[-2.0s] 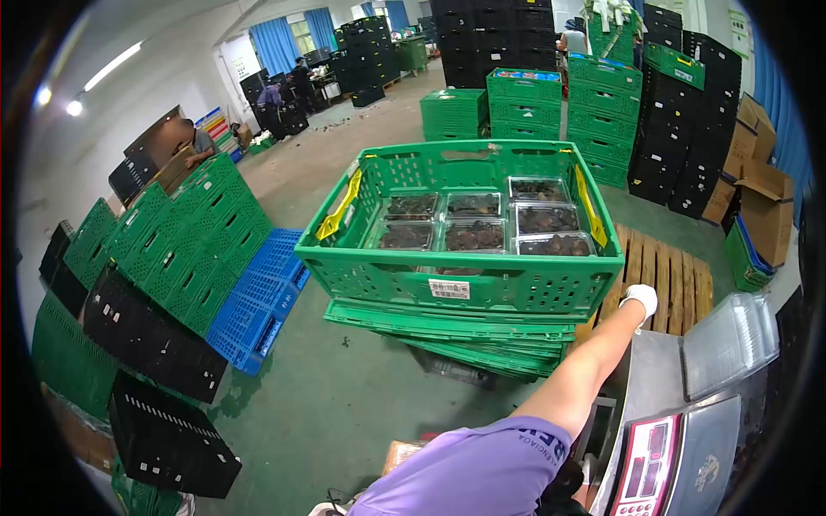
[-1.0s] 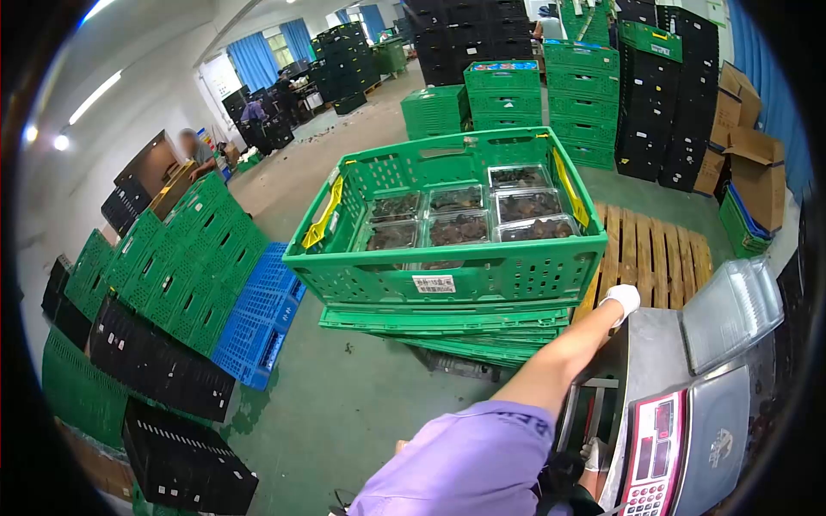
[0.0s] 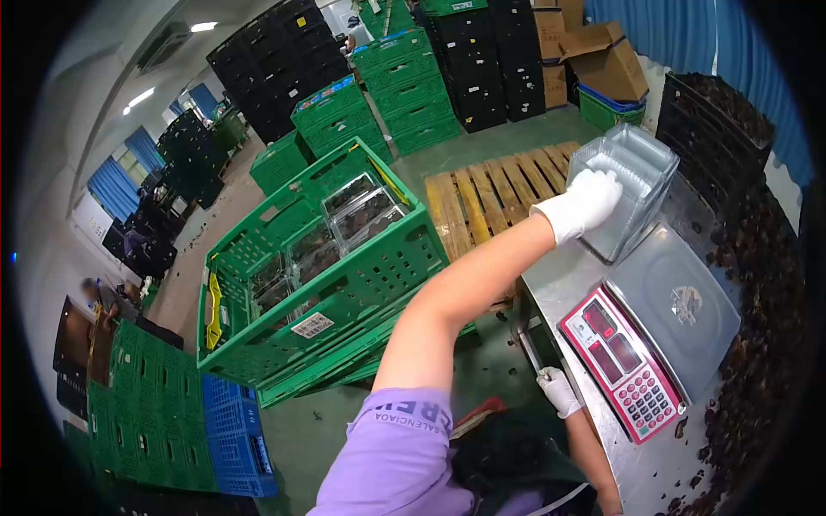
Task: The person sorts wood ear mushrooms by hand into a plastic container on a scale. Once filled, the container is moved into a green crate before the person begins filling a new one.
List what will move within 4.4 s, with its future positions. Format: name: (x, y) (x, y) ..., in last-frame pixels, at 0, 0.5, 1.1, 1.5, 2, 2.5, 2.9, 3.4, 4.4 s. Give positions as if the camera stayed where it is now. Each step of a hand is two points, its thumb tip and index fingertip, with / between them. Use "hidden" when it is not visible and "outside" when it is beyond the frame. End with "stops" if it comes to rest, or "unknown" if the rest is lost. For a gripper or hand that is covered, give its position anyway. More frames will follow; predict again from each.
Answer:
clear plastic clamshell container: (625, 181) (618, 178) (684, 293) (684, 307) stops
left hand: (611, 195)/(610, 192) (603, 181)/(602, 173) (681, 329)/(687, 329) (661, 468)/(693, 448) (668, 495)/(699, 456) (664, 479)/(689, 432) stops
right hand: (538, 379)/(539, 377) (576, 432)/(578, 420) (679, 431)/(697, 418) outside/(654, 511) (716, 475)/(732, 465) (733, 404)/(744, 388) (726, 419)/(746, 390) (699, 421)/(712, 400) (720, 417)/(726, 405)

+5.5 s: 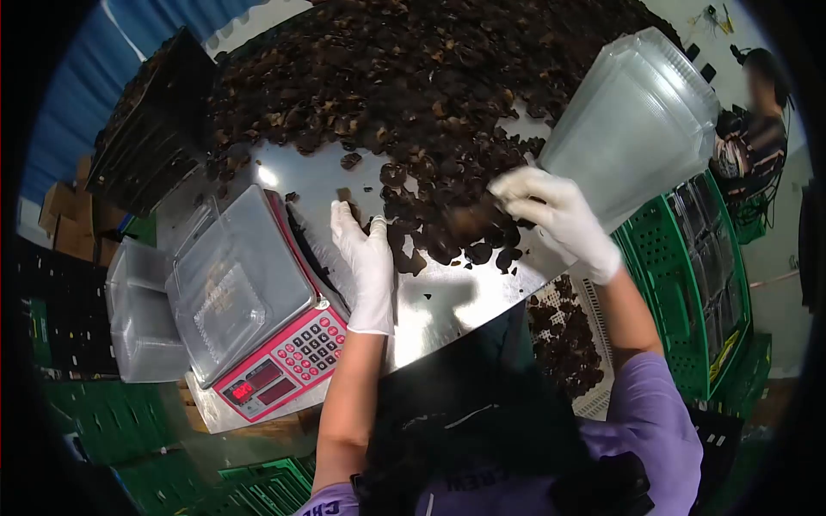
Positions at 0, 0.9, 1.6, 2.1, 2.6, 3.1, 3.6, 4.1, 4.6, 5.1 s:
small bunch of wood ear mushrooms: (408, 261) (393, 265) (392, 235) (346, 268) (218, 328) (223, 336) (223, 336) (223, 336) hidden hidden
brown wood ear mushroom piece: hidden (511, 202) (442, 200) (424, 211) (535, 258) (523, 284) hidden hidden hidden hidden
small bunch of wood ear mushrooms: hidden hidden hidden (376, 243) (376, 243) (393, 248) (402, 266) (404, 271) (220, 319) (225, 326)
dark wood ear mushroom pieces: hidden hidden hidden hidden hidden hidden hidden (446, 191) (365, 194) (221, 279)
left hand: (375, 221)/(341, 202) (388, 259)/(377, 242) (400, 241)/(390, 231) (358, 261)/(348, 250) (205, 322)/(186, 308) (387, 250)/(387, 243) (407, 264)/(402, 257) (408, 278)/(402, 260) (224, 313)/(212, 308) (191, 330)/(181, 312)
right hand: (508, 209)/(500, 196) (503, 211)/(496, 196) (442, 211)/(439, 201) (428, 221)/(417, 205) (529, 273)/(520, 255) (518, 307)/(516, 294) (464, 208)/(465, 193) (448, 193)/(447, 180) (373, 189)/(366, 201) (257, 313)/(228, 271)

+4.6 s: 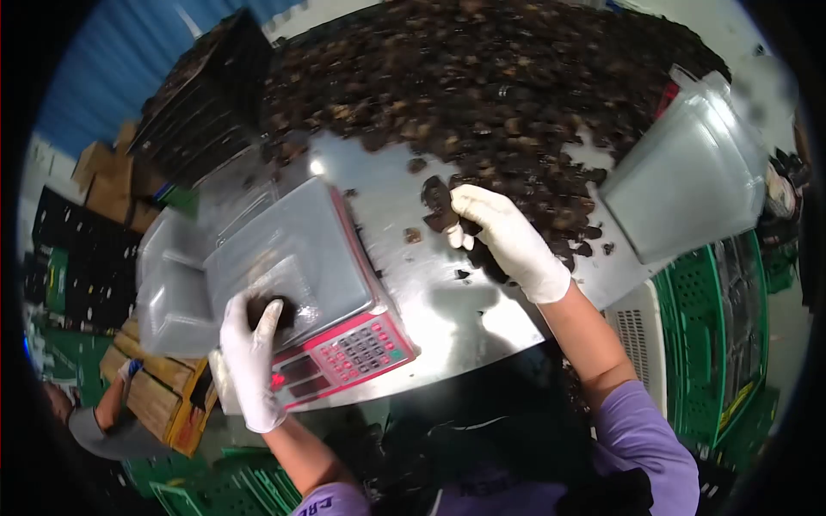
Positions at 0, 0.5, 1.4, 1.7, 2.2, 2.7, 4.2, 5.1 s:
dark wood ear mushroom pieces: (441, 206) (273, 270) (270, 279) (270, 279) (270, 279) hidden hidden hidden
small bunch of wood ear mushrooms: hidden hidden (441, 213) (412, 241) (432, 234) (252, 308) hidden hidden
left hand: (272, 305)/(258, 297) (230, 316)/(222, 296) (448, 213)/(438, 221) (413, 236)/(410, 229) (426, 236)/(424, 230) (245, 307)/(241, 299) (469, 232)/(459, 231) (463, 222)/(462, 217)
right hand: (455, 204)/(445, 215) (310, 311)/(286, 265) (467, 176)/(460, 167) (475, 167)/(477, 161) (519, 189)/(528, 174) (520, 172)/(512, 174) (518, 229)/(521, 214) (528, 202)/(526, 195)

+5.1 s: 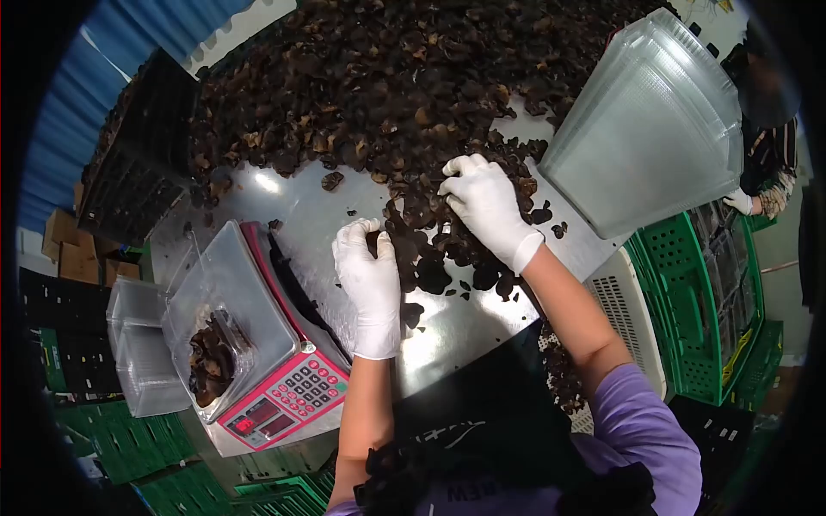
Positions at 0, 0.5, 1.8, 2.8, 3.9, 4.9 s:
small bunch of wood ear mushrooms: (374, 241) (404, 182) (319, 234) (192, 374) hidden hidden
left hand: (380, 237)/(377, 232) (414, 187)/(402, 183) (326, 238)/(317, 217) (169, 374)/(160, 358) (402, 263)/(395, 248) (510, 292)/(511, 273)
right hand: (452, 199)/(448, 192) (524, 148)/(507, 136) (545, 293)/(542, 290) (293, 282)/(290, 251) (447, 174)/(450, 156) (500, 208)/(513, 192)

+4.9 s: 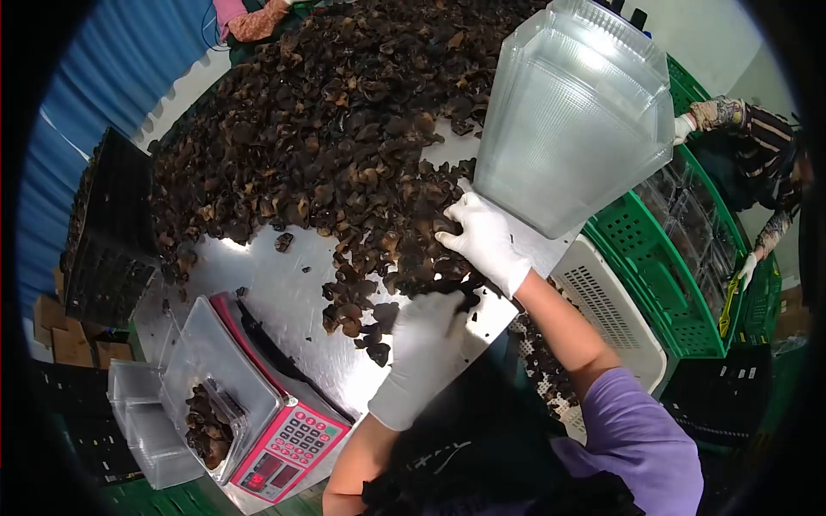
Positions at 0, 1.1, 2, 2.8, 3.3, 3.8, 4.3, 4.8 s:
handful of wood ear mushrooms: hidden (384, 313) (322, 301) (339, 288) (398, 264) (208, 408) (200, 435) (205, 435)
handful of wood ear mushrooms: hidden (455, 213) (523, 244) (491, 235) (462, 218) (434, 223) (371, 257) (193, 412)
left hand: (461, 316)/(459, 297) (394, 315)/(390, 306) (307, 288)/(306, 273) (332, 285)/(334, 269) (413, 262)/(400, 261) (206, 417)/(206, 416) (193, 437)/(180, 427) (169, 437)/(166, 420)
right hand: (440, 236)/(450, 217) (437, 218)/(440, 211) (519, 236)/(513, 228) (494, 235)/(474, 214) (439, 226)/(439, 222) (427, 237)/(435, 231) (327, 289)/(330, 280) (202, 429)/(171, 407)

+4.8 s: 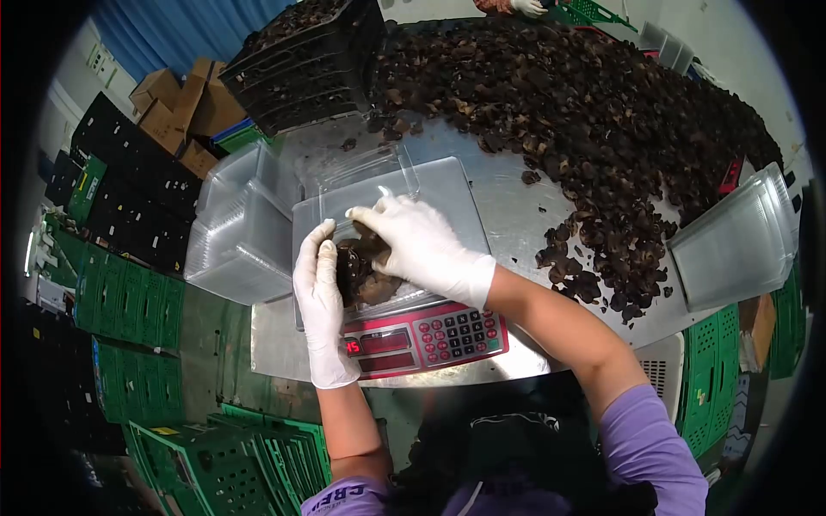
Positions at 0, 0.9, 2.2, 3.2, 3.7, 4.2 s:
handful of wood ear mushrooms: (369, 240) (390, 235) stops
small bunch of wood ear mushrooms: hidden hidden hidden (562, 270) (577, 269) (603, 239)
handful of wood ear mushrooms: hidden hidden hidden (636, 294) (624, 248) (677, 272)
left hand: (325, 242)/(329, 225) (530, 407)/(555, 387) (569, 365)/(573, 354) (564, 272)/(561, 266) (583, 256)/(587, 245) (606, 248)/(604, 236)
right hand: (378, 261)/(359, 217) (568, 237)/(566, 218) (621, 291)/(618, 285) (636, 282)/(636, 277) (615, 254)/(628, 240) (681, 259)/(673, 252)

